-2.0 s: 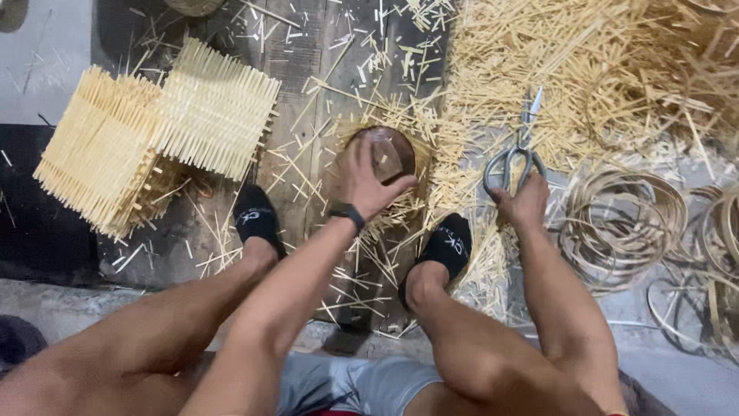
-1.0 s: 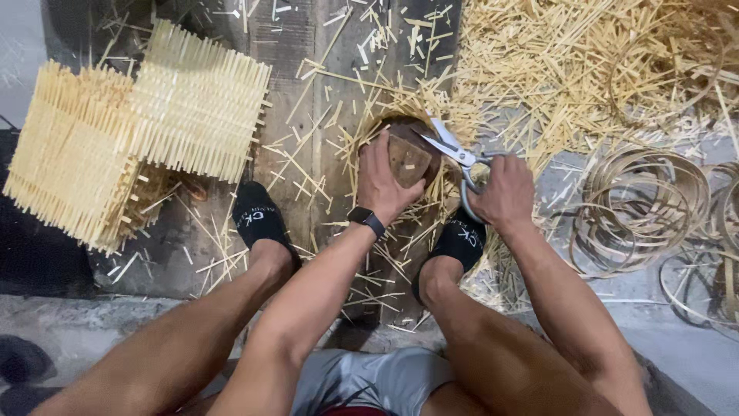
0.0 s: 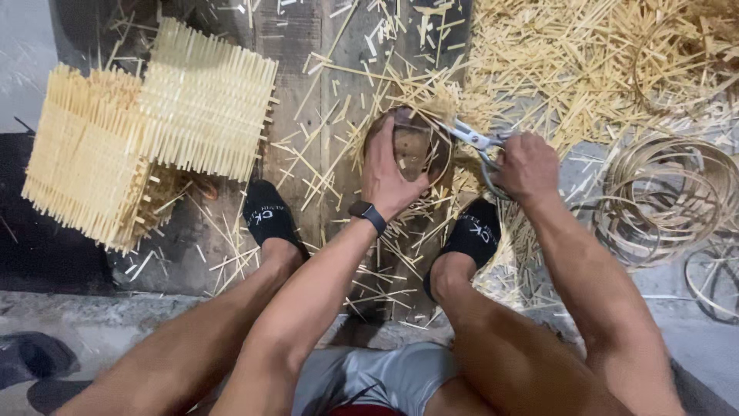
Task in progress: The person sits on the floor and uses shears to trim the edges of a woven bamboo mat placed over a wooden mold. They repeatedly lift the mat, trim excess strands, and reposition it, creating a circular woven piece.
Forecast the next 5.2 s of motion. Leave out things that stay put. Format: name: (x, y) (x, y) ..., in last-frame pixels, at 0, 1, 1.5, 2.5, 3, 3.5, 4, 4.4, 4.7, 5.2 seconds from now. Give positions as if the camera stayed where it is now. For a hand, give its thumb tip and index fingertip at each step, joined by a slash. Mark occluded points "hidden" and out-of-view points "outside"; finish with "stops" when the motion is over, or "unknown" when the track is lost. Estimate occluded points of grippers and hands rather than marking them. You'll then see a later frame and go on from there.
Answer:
metal shears with grey handles: (479, 142) (483, 144) (481, 141) (488, 138) (483, 145) (552, 125) (541, 124) stops
round wooden mold with block handle: (410, 146) (408, 150) (408, 152) (412, 157) (409, 159) (409, 159) (418, 171) (418, 166) (414, 163) (410, 151)
round rimmed woven bamboo piece: (411, 143) (411, 146) (412, 148) (420, 152) (417, 154) (412, 156) (421, 166) (419, 165) (415, 164) (408, 153)
left hand: (426, 170)/(384, 115) (427, 178)/(384, 124) (420, 186)/(406, 120) (408, 192)/(418, 131) (393, 189)/(425, 143) (389, 116)/(381, 116) (419, 126)/(413, 121) (381, 158)/(376, 159) (376, 159)/(373, 159) (387, 172)/(389, 169)
right hand: (492, 155)/(511, 150) (496, 161)/(519, 151) (492, 158)/(514, 147) (488, 164)/(520, 144) (505, 158)/(515, 157) (533, 151)/(549, 143) (451, 156)/(456, 158) (452, 178)/(450, 180) (450, 174)/(448, 179) (434, 182)/(432, 182)

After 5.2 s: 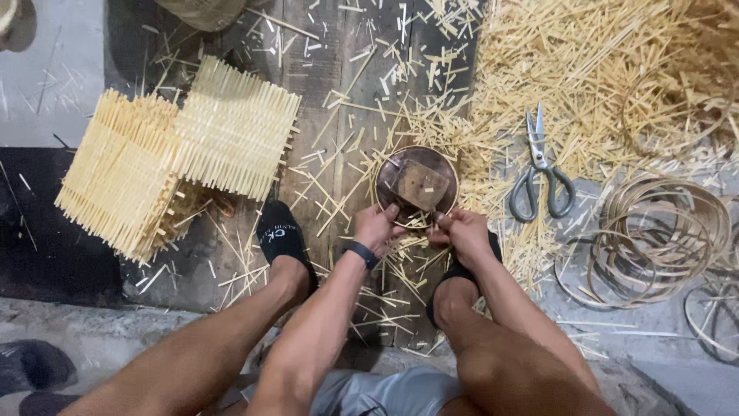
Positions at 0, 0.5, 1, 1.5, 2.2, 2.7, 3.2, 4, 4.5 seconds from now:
round wooden mold with block handle: (418, 185) (437, 206) (481, 210) (431, 196) (412, 185) hidden hidden hidden hidden
round rimmed woven bamboo piece: (417, 186) (424, 178) (369, 161) outside hidden hidden hidden hidden hidden
woven bamboo mat: (236, 128) (236, 128) (236, 128) (236, 128) (228, 129) (405, 185) (402, 186) (416, 188) (416, 188)
left hand: (395, 203)/(398, 201) (409, 187)/(407, 173) (322, 138)/(325, 139) (405, 181)/(407, 187) (283, 148)/(268, 116) (392, 245)/(404, 223) (366, 185)/(357, 168) (399, 234)/(413, 201) (423, 216)/(421, 180)
right hand: (440, 214)/(438, 215) (425, 216)/(440, 201) (497, 220)/(489, 205) (468, 198)/(448, 185) (459, 203)/(452, 208) (448, 194)/(448, 184) (442, 200)/(447, 196) (647, 244)/(653, 255) (658, 275)/(663, 283)

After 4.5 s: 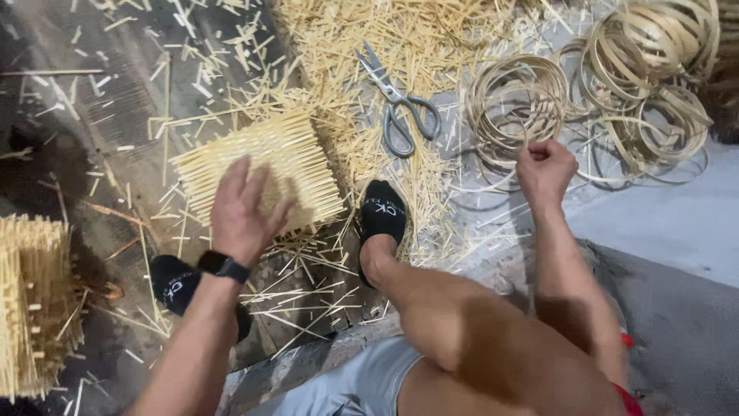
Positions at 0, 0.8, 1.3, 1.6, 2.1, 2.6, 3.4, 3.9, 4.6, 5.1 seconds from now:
thin bamboo hoop: (522, 113) (336, 266) (297, 226) (244, 181) (254, 183) (269, 167) (279, 164) (272, 158) (274, 164) (273, 172)
left hand: (293, 201)/(272, 167) (240, 171)/(289, 201) (209, 158)/(244, 170) (148, 168)/(171, 173) (175, 155)/(189, 164) (232, 183)/(224, 179) (237, 178)/(229, 179) (232, 171)/(222, 169) (231, 170)/(226, 174) (226, 171)/(221, 171)
right hand: (521, 144)/(528, 149) (278, 217)/(262, 212) (239, 191)/(237, 161) (280, 105)/(275, 139) (290, 135)/(288, 136) (305, 147)/(306, 135) (314, 145)/(322, 147) (308, 141)/(310, 131) (308, 145)/(310, 137) (294, 157)/(295, 131)

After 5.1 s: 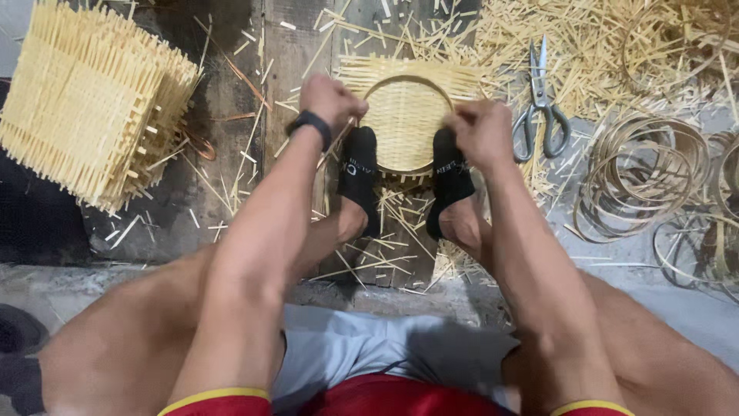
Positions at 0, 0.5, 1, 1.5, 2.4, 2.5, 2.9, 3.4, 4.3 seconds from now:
metal shears with grey handles: (540, 101) (540, 101) (540, 101) (540, 101) (539, 125) (527, 121) (475, 131) (478, 126) (488, 123)
round wooden mold with block handle: hidden hidden hidden (416, 70) (421, 106) (413, 112) (411, 114) (422, 111) (427, 117)
woven bamboo mat: (409, 118) (423, 105) (413, 118) (435, 83) (426, 100) (419, 106) (415, 109) (425, 101) (431, 110)
thin bamboo hoop: (406, 124) (419, 110) (412, 121) (432, 86) (423, 103) (415, 110) (412, 112) (422, 105) (427, 114)
left hand: (362, 101)/(356, 99) (419, 58)/(422, 60) (418, 65)/(405, 84) (414, 97)/(409, 83) (427, 139)/(412, 72) (422, 143)/(415, 75) (417, 147)/(416, 78) (440, 136)/(408, 80) (415, 150)/(443, 97)
right hand: (439, 120)/(454, 98) (388, 153)/(399, 102) (427, 69)/(423, 70) (590, 106)/(597, 96) (509, 158)/(518, 164) (503, 149)/(507, 162) (455, 157)/(465, 176) (483, 147)/(504, 141) (495, 141)/(515, 135)

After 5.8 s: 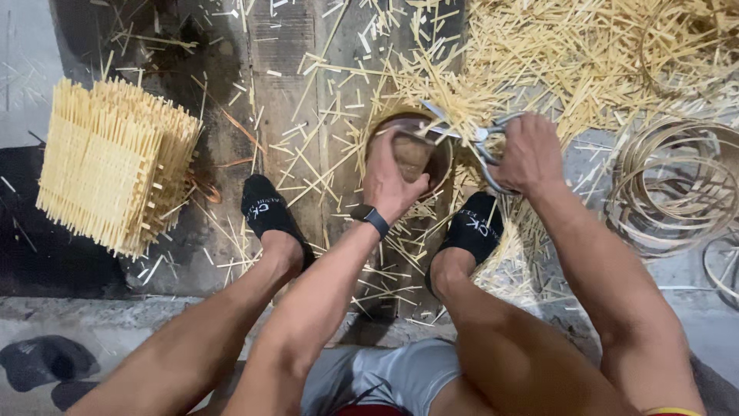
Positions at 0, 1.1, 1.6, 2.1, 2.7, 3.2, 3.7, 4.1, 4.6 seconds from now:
metal shears with grey handles: (478, 135) (478, 149) (492, 140) (503, 139) (545, 119) stops
round wooden mold with block handle: (410, 153) (411, 159) (410, 158) (410, 162) (424, 170) (424, 165) (418, 151) (409, 143) (430, 173)
woven bamboo mat: (410, 148) (413, 157) (411, 157) (411, 161) (426, 165) (424, 164) (418, 153) (408, 144) (421, 145)
thin bamboo hoop: (410, 149) (413, 157) (411, 157) (411, 161) (426, 165) (424, 164) (418, 153) (408, 144) (421, 145)
left hand: (426, 175)/(394, 126) (410, 189)/(429, 137) (424, 194)/(439, 162) (417, 185)/(429, 146) (429, 126)/(422, 123) (386, 154)/(380, 153) (382, 170)/(376, 163) (383, 172)/(387, 171) (411, 150)/(408, 132)
right hand: (491, 157)/(517, 135) (492, 160)/(519, 154) (510, 157)/(524, 155) (509, 161)/(525, 157) (460, 154)/(464, 155) (459, 176)/(459, 177) (451, 178)/(448, 181) (440, 173)/(439, 169) (416, 192)/(444, 160)

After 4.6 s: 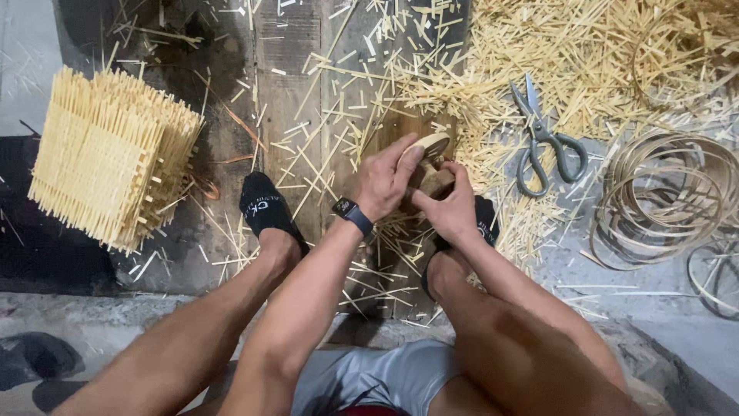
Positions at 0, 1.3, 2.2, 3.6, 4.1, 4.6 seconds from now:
round wooden mold with block handle: (432, 176) (467, 182) (396, 145) hidden hidden hidden
woven bamboo mat: (425, 148) outside hidden hidden hidden hidden
thin bamboo hoop: (425, 148) outside hidden hidden hidden hidden
woven bamboo mat: (95, 158) (95, 158) (93, 138) (394, 145) stops
left hand: (416, 152)/(412, 134) (303, 67)/(308, 70) (166, 164)/(91, 139) (389, 214)/(394, 197) (348, 155)/(343, 143) (384, 188)/(406, 160)
right hand: (417, 195)/(444, 164) (478, 192)/(477, 172) (444, 171)/(438, 174) (440, 160)/(441, 147) (433, 157)/(436, 147) (460, 154)/(462, 152)

